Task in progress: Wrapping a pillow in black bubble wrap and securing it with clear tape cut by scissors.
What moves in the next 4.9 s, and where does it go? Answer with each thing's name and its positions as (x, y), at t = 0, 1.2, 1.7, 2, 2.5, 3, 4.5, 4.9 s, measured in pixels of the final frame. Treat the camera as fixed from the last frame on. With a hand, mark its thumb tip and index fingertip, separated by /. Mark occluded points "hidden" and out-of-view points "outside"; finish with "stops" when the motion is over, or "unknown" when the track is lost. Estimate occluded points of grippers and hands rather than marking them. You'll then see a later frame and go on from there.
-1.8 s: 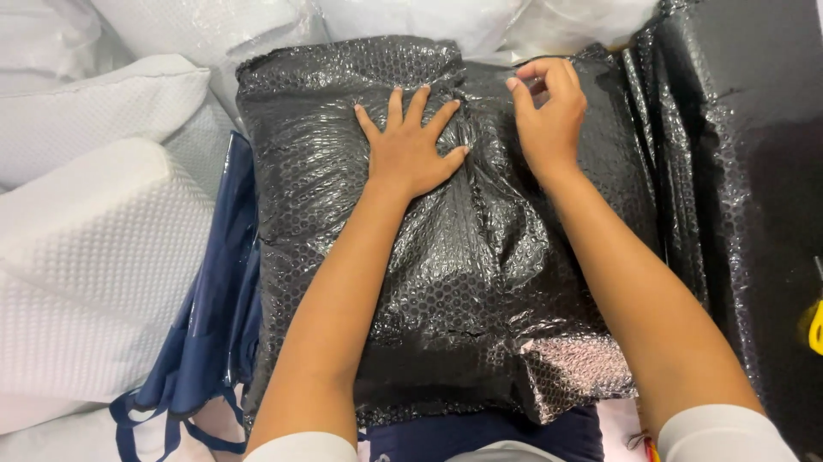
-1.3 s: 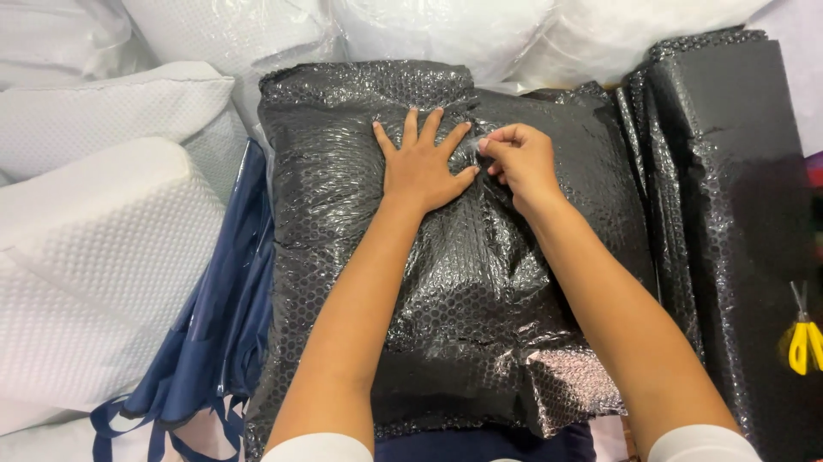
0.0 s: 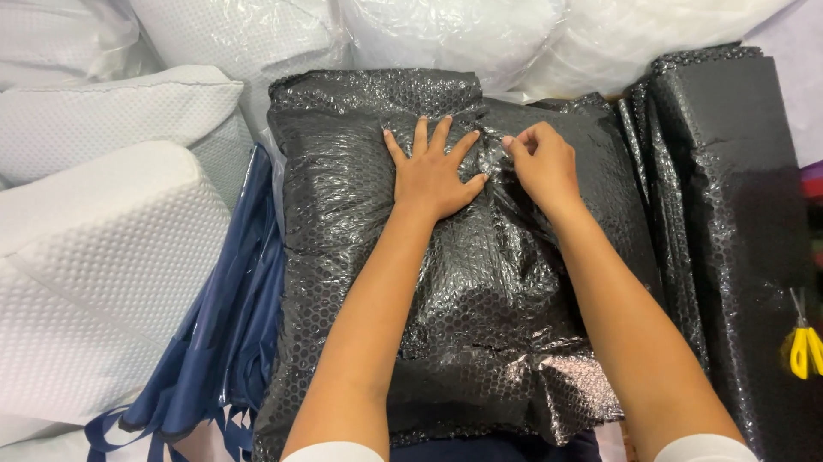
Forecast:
pillow in black bubble wrap: (465, 257) (465, 257) (465, 257) (465, 257) (478, 244) (485, 246) (485, 272) (485, 275)
right hand: (508, 143)/(519, 149) (562, 352)/(573, 319) (532, 362)/(558, 330) (537, 390)/(548, 365) (601, 335)/(672, 318) (587, 363)/(644, 350) (509, 419)/(513, 385) (516, 434)/(525, 393)

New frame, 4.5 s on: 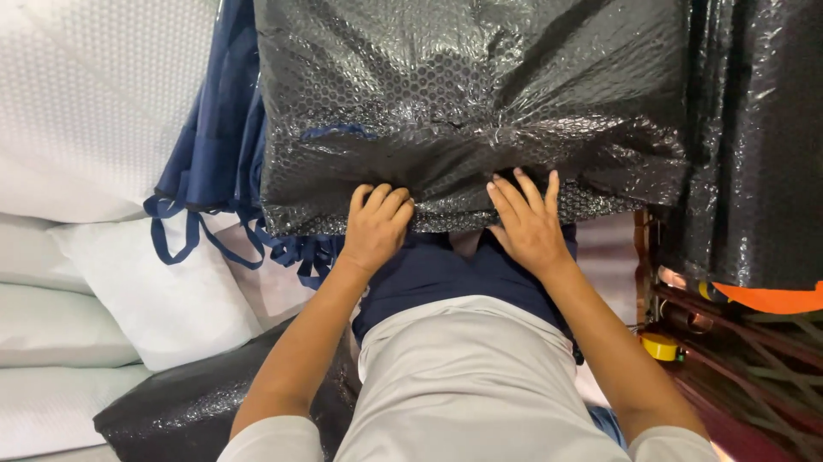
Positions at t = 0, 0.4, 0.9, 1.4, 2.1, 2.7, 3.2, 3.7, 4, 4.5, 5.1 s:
pillow in black bubble wrap: (473, 64) (471, 65) (480, 53) (470, 72) (472, 66) (462, 63) (471, 54) (467, 43) (465, 39) (472, 37) (432, 26)
left hand: (414, 202)/(412, 202) (413, 200)/(414, 201) (414, 217)/(416, 210) (337, 169)/(272, 132) (361, 185)/(321, 150) (436, 234)/(457, 204) (448, 216)/(469, 209) (445, 209)/(462, 194) (449, 201)/(461, 190) (273, 195)/(238, 182) (229, 211)/(224, 188)
right hand: (486, 221)/(488, 183) (491, 233)/(502, 194) (584, 177)/(648, 152) (568, 164)/(677, 132) (519, 226)/(537, 194) (488, 220)/(482, 209) (491, 222)/(485, 214) (490, 203)/(486, 198) (489, 197)/(485, 195) (485, 174)/(486, 173) (483, 174)/(482, 173)

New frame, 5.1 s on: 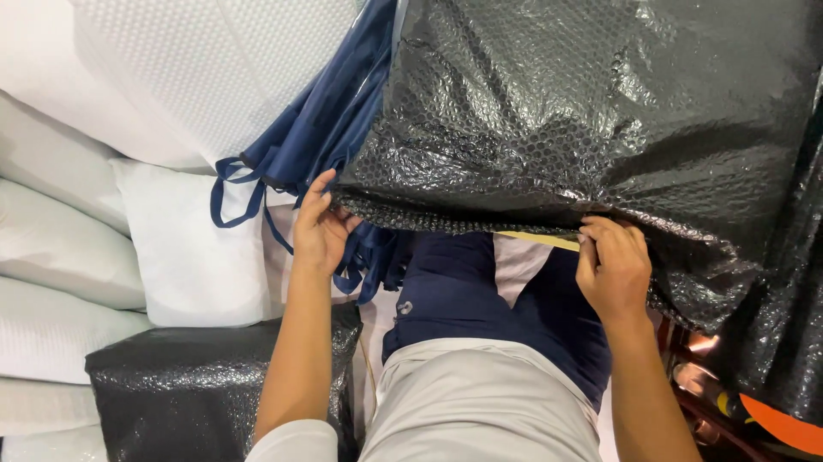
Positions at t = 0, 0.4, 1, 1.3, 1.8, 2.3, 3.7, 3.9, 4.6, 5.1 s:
pillow in black bubble wrap: (592, 90) (591, 84) (580, 89) (582, 86) (576, 110) (556, 110) (547, 85) stops
left hand: (331, 195)/(330, 173) (335, 216)/(344, 198) (328, 194)/(340, 195) (334, 182)/(341, 183) (327, 161)/(328, 163) (318, 153)/(319, 155) unknown
right hand: (581, 230)/(580, 229) (563, 240)/(564, 246) (573, 237)/(572, 241) (578, 237)/(578, 239) (625, 296)/(631, 272) (658, 323)/(658, 313) outside outside outside outside

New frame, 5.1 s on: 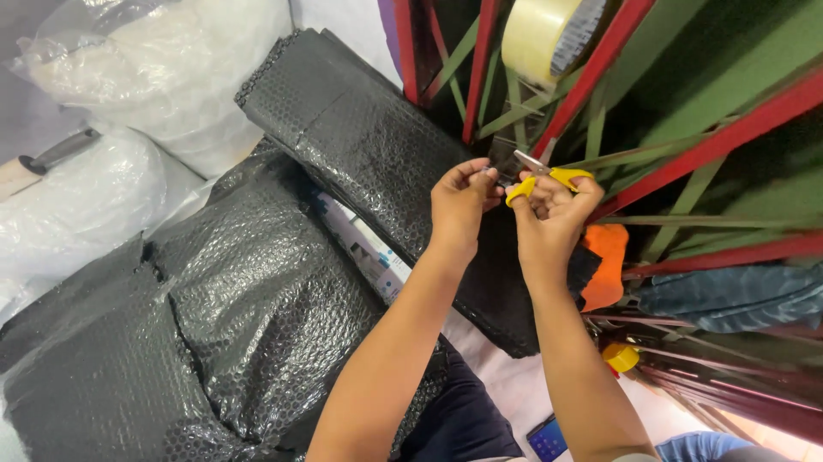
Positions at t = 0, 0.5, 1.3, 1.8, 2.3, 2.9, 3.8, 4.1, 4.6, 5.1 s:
yellow-handled scissors: (545, 177) (512, 213) (529, 271) (516, 297) (501, 295) (503, 291) (500, 293) (499, 294) (498, 293) (501, 283)
roll of clear tape: (553, 36) (546, 61) (535, 77) (536, 86) (537, 82) (545, 76) (560, 67) (564, 67) (565, 63) (568, 58)
left hand: (491, 172)/(486, 165) (471, 219)/(471, 215) (450, 251)/(454, 250) (442, 256)/(443, 251) (444, 259)/(444, 256) (443, 262)/(443, 258) (445, 272)/(443, 266) (448, 275)/(445, 269) (452, 278)/(448, 271) (443, 283)/(442, 278)
right hand: (512, 188)/(565, 176) (492, 225)/(537, 213) (503, 290)/(534, 270) (533, 325)/(537, 316) (523, 312)/(526, 315) (526, 306)/(528, 310) (521, 311)/(525, 315) (518, 313)/(523, 315) (518, 309)/(523, 313) (513, 308)/(534, 290)

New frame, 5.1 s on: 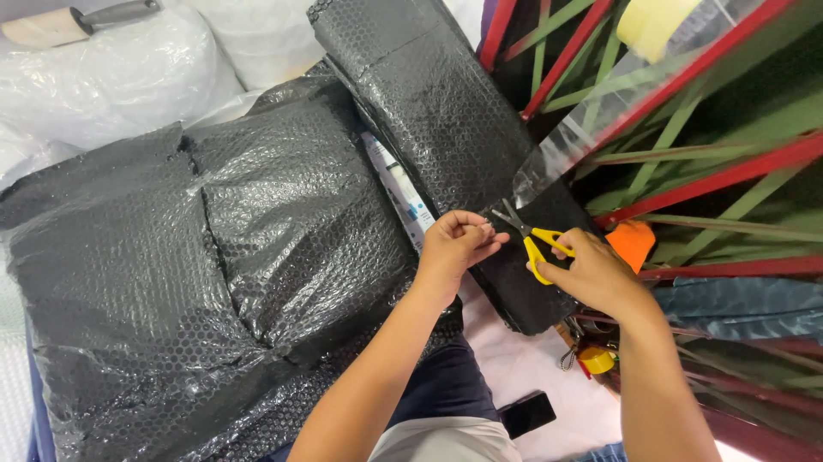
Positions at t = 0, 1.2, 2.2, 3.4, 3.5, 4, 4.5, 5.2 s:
pillow in black bubble wrap: (229, 261) (229, 261) (183, 395) (160, 396) (158, 393) (162, 380) (152, 383) (157, 372)
yellow-handled scissors: (534, 240) (562, 212) stops
small piece of clear tape: (491, 218) (360, 398) (366, 383) (326, 392) (324, 390) (306, 387) (298, 388) (289, 350)
left hand: (486, 228)/(484, 223) (370, 395)/(360, 368) outside/(281, 443) (260, 448)/(264, 441) (258, 445)/(262, 439) (263, 430)/(264, 420) (258, 420)/(261, 413) (262, 402)/(254, 404)
right hand: (541, 265)/(560, 254) (353, 407)/(351, 418) (366, 412)/(374, 399) (338, 396)/(338, 406) (335, 395)/(335, 406) (314, 388)/(316, 396) (308, 397)/(304, 398) (294, 376)/(302, 367)

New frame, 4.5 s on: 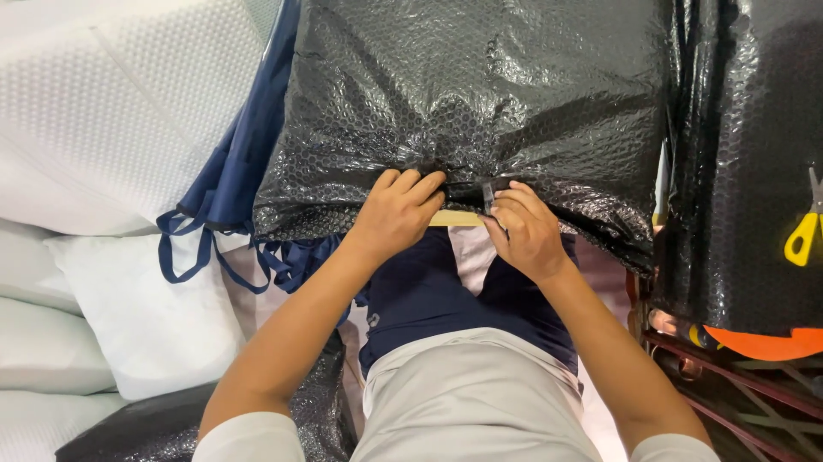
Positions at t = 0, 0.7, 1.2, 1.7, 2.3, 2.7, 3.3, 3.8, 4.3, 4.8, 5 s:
pillow in black bubble wrap: (473, 80) (463, 79) (459, 74) (454, 76) (443, 75) stops
small piece of clear tape: (489, 196) (504, 160) (505, 152) (498, 177) (476, 185) (474, 175) (468, 211) (458, 192) (458, 186) (466, 182) (462, 189)
left hand: (444, 195)/(441, 194) (451, 185)/(440, 182) (449, 183)/(441, 179) (450, 182)/(442, 180) (451, 184)/(436, 186) (451, 185)/(442, 182) (451, 183)/(445, 177) (451, 183)/(446, 178) (451, 185)/(450, 168) stops
right hand: (486, 211)/(493, 207) (484, 186)/(506, 182) (484, 178)/(505, 170) (481, 198)/(504, 194) (461, 198)/(480, 189) (466, 190)/(484, 182) (469, 206)/(482, 207) (465, 185)/(468, 190) (466, 180)/(473, 177) (471, 180)/(481, 167) (465, 179)/(476, 177)

